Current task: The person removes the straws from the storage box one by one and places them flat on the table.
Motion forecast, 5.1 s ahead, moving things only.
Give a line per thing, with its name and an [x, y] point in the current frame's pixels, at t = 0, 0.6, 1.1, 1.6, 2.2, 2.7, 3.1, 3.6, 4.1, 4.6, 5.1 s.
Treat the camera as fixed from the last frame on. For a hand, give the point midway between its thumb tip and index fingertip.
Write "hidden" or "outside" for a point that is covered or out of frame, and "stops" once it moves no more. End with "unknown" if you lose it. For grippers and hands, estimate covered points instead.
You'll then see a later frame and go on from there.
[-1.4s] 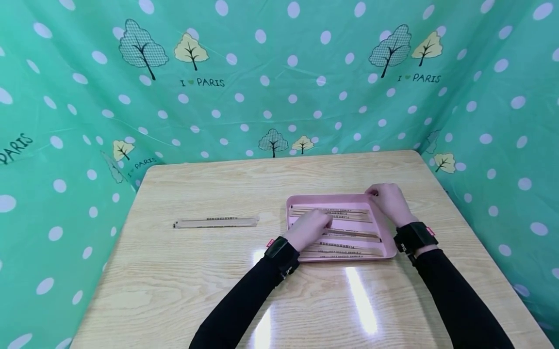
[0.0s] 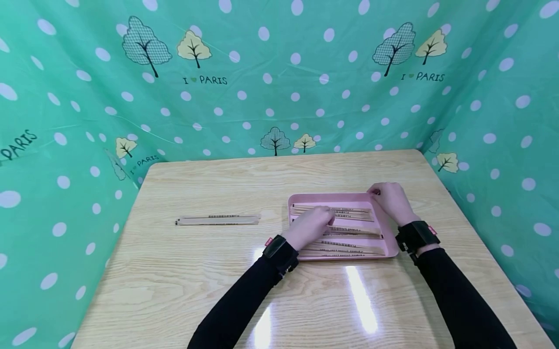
paper-wrapped straw: [336, 229] [331, 228] [308, 226] [275, 223] [239, 226] [214, 228] [211, 228] [210, 230] [211, 229] [215, 227] [218, 227]
left hand: [332, 228] [326, 226] [306, 227] [282, 225] [240, 229] [206, 232] [204, 232] [204, 233] [206, 233] [211, 231] [215, 230]

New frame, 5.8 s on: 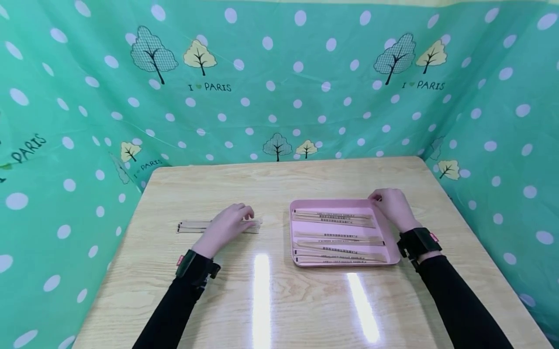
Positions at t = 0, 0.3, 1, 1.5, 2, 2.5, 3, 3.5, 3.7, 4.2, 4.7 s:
paper-wrapped straw: [338, 236] [338, 236] [338, 236] [338, 236] [338, 238] [338, 237] [338, 235] [338, 230] [337, 229] [329, 227] [311, 228]
left hand: [253, 224] [277, 224] [321, 228] [329, 232] [327, 235] [327, 235] [329, 234] [329, 228] [327, 228] [322, 224] [303, 225]

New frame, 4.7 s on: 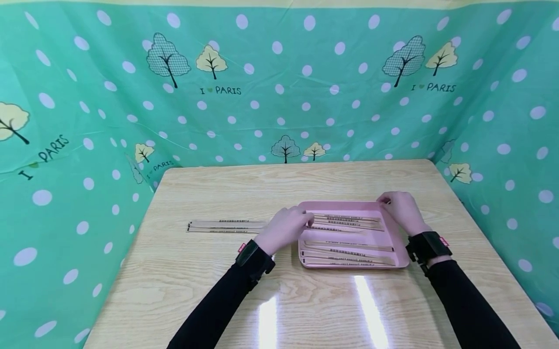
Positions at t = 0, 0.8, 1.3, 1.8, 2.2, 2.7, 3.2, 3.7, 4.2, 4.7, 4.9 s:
paper-wrapped straw: [318, 229] [280, 227] [253, 228] [232, 229] [223, 229] [221, 231] [221, 233] [223, 232] [224, 232] [230, 230] [230, 230]
left hand: [310, 226] [270, 228] [246, 230] [224, 232] [215, 234] [212, 234] [211, 235] [213, 236] [215, 234] [239, 224] [252, 222]

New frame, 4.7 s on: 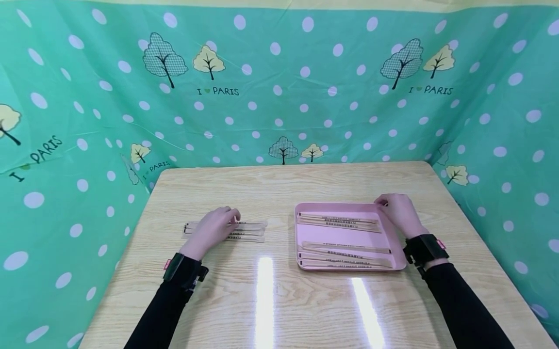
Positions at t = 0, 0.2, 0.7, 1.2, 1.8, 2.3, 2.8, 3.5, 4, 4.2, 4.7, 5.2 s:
paper-wrapped straw: [346, 247] [346, 247] [346, 247] [346, 247] [346, 247] [346, 248] [346, 248] [344, 241] [337, 241] [330, 240] [305, 236] [278, 234]
left hand: [237, 226] [250, 224] [290, 224] [326, 234] [328, 244] [328, 245] [327, 245] [326, 238] [318, 238] [312, 237] [288, 235] [260, 236]

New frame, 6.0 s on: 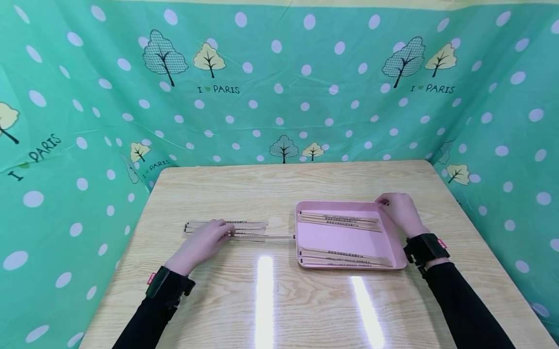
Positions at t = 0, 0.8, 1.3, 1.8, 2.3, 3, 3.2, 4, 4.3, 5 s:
paper-wrapped straw: [249, 237] [222, 242] stops
left hand: [231, 240] [202, 243] [201, 242] [200, 241] [200, 240] [212, 234] [224, 229] [286, 218] [312, 218] [342, 212]

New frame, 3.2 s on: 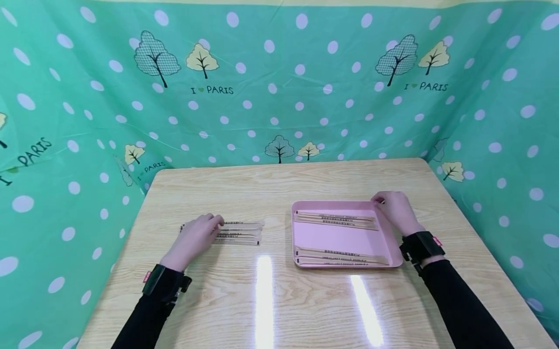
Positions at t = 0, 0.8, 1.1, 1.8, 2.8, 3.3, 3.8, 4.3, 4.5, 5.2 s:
paper-wrapped straw: [336, 222] [336, 222] [336, 222] [336, 222] [337, 223] [337, 221] [336, 216] [333, 216] [328, 217] [297, 218]
left hand: [220, 230] [282, 218] [308, 218] [338, 211] [332, 221] [334, 220] [334, 214] [331, 216] [325, 217] [294, 219]

